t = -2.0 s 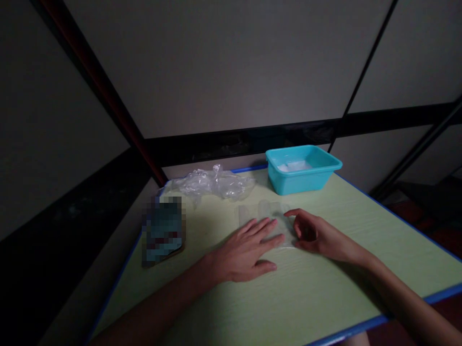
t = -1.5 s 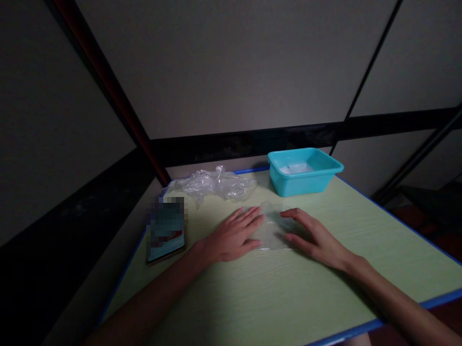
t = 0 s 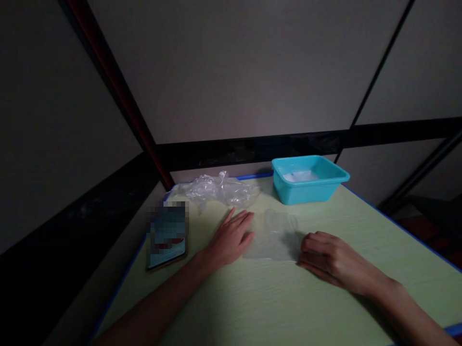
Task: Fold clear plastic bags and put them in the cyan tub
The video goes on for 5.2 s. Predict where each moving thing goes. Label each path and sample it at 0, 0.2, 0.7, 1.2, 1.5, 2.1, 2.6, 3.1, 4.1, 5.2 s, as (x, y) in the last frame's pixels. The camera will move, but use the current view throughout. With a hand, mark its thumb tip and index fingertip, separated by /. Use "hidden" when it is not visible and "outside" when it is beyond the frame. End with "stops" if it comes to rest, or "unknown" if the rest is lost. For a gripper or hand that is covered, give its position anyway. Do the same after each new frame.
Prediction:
flat clear plastic glove-shaped bag: (272, 236) (272, 237) (272, 235) (274, 235) (274, 236) (276, 233) (279, 235) (283, 260) (273, 258) (272, 252)
left hand: (254, 234)/(257, 216) (253, 232)/(258, 216) (250, 234)/(259, 234) (259, 256)/(266, 247) (260, 258)/(265, 245) (256, 253)/(265, 246) (251, 234)/(252, 240) (257, 230)/(251, 237) (246, 209)/(249, 208) (239, 237)/(246, 236)
right hand: (303, 262)/(305, 267) (303, 261)/(309, 269) (306, 261)/(312, 271) (309, 259)/(302, 261) (305, 257)/(296, 258) (308, 247)/(299, 245) (310, 238)/(305, 240) (301, 234)/(306, 237) (301, 226)/(300, 231) (276, 246)/(270, 217)

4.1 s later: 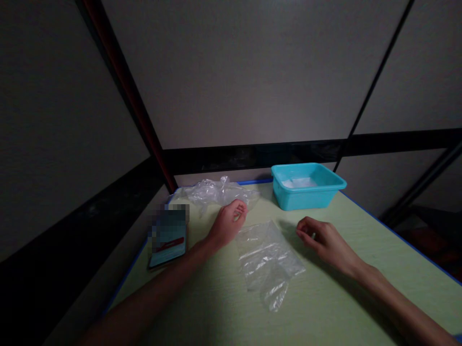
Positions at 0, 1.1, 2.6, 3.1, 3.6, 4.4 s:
flat clear plastic glove-shaped bag: (269, 261) (269, 256) (265, 250) stops
left hand: (245, 213)/(248, 212) (236, 240)/(243, 239) (261, 267)/(268, 246) (266, 279)/(278, 271) (260, 278)/(272, 267) (270, 296)/(282, 280)
right hand: (297, 231)/(297, 236) (272, 251)/(267, 222) (269, 258)/(266, 224) (268, 256)/(266, 224) unknown

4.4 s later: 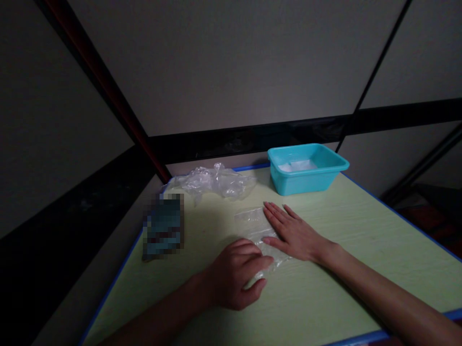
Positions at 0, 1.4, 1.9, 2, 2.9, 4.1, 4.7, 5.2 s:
flat clear plastic glove-shaped bag: (261, 239) (263, 242) (263, 242) (263, 241) (262, 241) (256, 219) (255, 220) (251, 223)
left hand: (264, 282)/(277, 266) (234, 227)/(240, 226) (234, 228)/(239, 227) (234, 228)/(239, 227) (236, 229)/(241, 228) (232, 219)/(233, 217) (235, 224)/(229, 212) (223, 214)/(216, 205)
right hand: (265, 243)/(263, 210) (308, 252)/(302, 252) (307, 262)/(305, 261) (307, 262)/(307, 262) (311, 260)/(299, 257) (277, 213)/(280, 214) (277, 211)/(271, 199) (279, 217)/(273, 205)

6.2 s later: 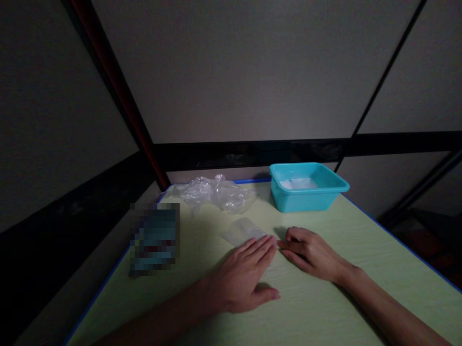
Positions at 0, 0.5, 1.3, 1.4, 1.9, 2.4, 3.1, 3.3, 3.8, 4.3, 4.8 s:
left hand: (278, 301)/(279, 248) (278, 302)/(282, 253) (266, 273)/(264, 233) (268, 275)/(264, 234) (258, 261)/(256, 228) (251, 251)/(248, 222) (251, 252)/(246, 222) (252, 253)/(245, 222) (252, 252)/(244, 220) (272, 293)/(277, 250) unknown
right hand: (285, 253)/(281, 252) (285, 251)/(277, 244) (277, 311)/(260, 253) stops

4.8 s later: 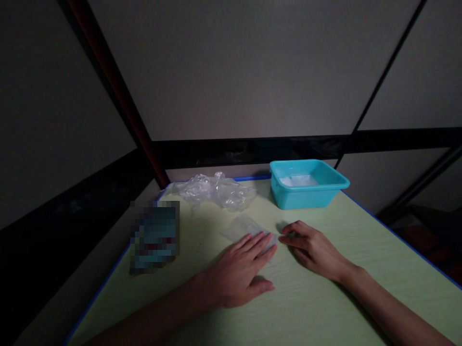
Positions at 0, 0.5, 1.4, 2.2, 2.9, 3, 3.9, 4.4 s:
flat clear plastic glove-shaped bag: (250, 235) (251, 234) (255, 238) (253, 239) (256, 242) (255, 241) (260, 242) (262, 243)
right hand: (292, 245)/(277, 243) (291, 244)/(277, 241) (292, 244)/(276, 243) (291, 257)/(274, 259) (278, 262)/(274, 260) (278, 267)/(279, 267) (280, 269)/(276, 269) (285, 267)/(279, 267)

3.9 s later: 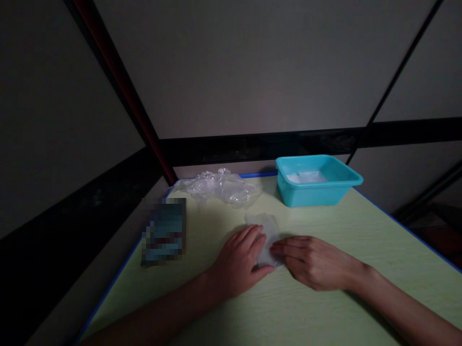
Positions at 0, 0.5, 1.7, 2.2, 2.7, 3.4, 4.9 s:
flat clear plastic glove-shaped bag: (265, 239) (267, 240) (267, 234) (266, 227) (264, 227) (265, 227) (260, 226)
left hand: (271, 269)/(268, 240) (270, 275)/(270, 256) (262, 255)/(271, 253) (252, 230)/(249, 215) (252, 231)/(246, 216) (254, 234)/(244, 212) (271, 266)/(267, 228)
right hand: (286, 267)/(281, 267) (291, 266)/(285, 265) (282, 260)/(276, 252) (273, 227)/(273, 215) (272, 222)/(275, 211) (269, 229)/(264, 213) (257, 258)/(257, 221)

